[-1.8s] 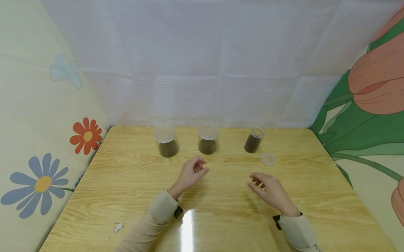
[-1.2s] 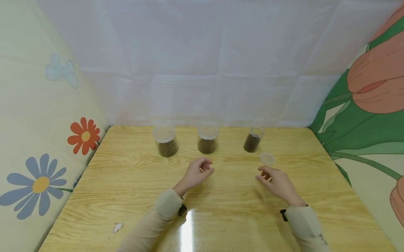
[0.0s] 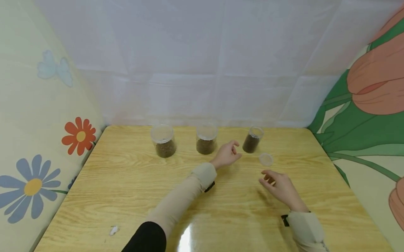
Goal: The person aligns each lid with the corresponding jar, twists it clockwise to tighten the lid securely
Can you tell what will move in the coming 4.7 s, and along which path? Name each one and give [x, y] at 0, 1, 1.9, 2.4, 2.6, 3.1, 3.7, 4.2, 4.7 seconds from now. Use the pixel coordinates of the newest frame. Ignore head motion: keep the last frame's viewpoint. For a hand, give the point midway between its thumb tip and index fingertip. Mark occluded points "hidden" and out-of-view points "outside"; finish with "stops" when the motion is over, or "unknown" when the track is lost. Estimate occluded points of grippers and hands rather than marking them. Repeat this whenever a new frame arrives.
small clear jar with dark contents: [252, 140] [253, 140] [252, 141] [251, 143] [250, 144] [248, 147] [245, 150] [240, 154] [235, 158]
left hand: [243, 151] [255, 136] [257, 136] [255, 139] [254, 140] [252, 143] [249, 146] [245, 150] [241, 154]
right hand: [263, 178] [270, 180] [273, 183] [272, 184] [272, 185] [270, 186] stops

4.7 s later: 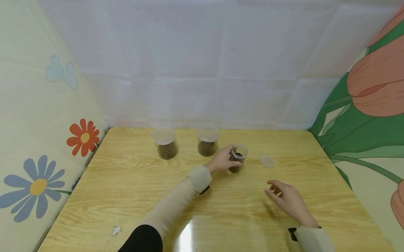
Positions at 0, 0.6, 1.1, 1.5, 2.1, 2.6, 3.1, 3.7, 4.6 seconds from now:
small clear jar with dark contents: [237, 159] [232, 162] [228, 167] [225, 170] [221, 175] [218, 179] [215, 181] stops
small translucent round lid: [267, 162] [267, 162] [267, 162] [267, 162] [267, 161] [266, 160] [266, 160] [267, 161] [258, 160]
left hand: [242, 155] [236, 161] [232, 166] [229, 169] [225, 175] [222, 180] [219, 183] stops
right hand: [269, 188] [267, 185] [265, 174] [263, 164] [264, 155] [265, 158] [266, 162] [268, 162] [258, 159]

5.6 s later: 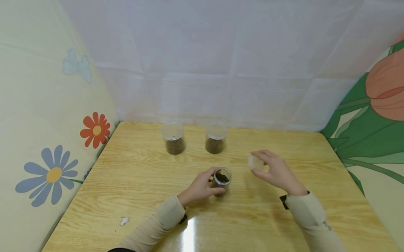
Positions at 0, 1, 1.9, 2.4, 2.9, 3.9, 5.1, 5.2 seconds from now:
small translucent round lid: [256, 162] [244, 168] [232, 173] [230, 175] [229, 174] [231, 175] stops
right hand: [254, 163] [241, 169] [231, 173] [227, 176] [226, 175] [231, 174] stops

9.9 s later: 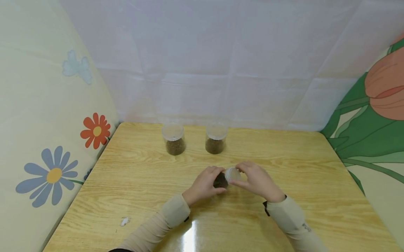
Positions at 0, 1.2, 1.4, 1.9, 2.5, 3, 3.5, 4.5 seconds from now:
right hand: [234, 177] [234, 175] [234, 178] [233, 175] [233, 177] [232, 177] [231, 177] [242, 175]

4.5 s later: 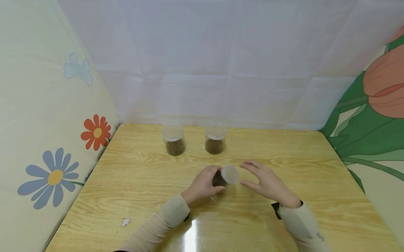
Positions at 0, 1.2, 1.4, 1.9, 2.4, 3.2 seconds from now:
small clear jar with dark contents: [222, 177] [232, 175] [235, 171] [243, 166] [247, 159] [251, 148]
small translucent round lid: [230, 174] [235, 168] [238, 165] [246, 160] [250, 153] [254, 141]
left hand: [226, 180] [238, 176] [240, 173] [247, 167] [251, 160] [255, 150]
right hand: [242, 175] [264, 182] [266, 182] [266, 185] [269, 186] [268, 189]

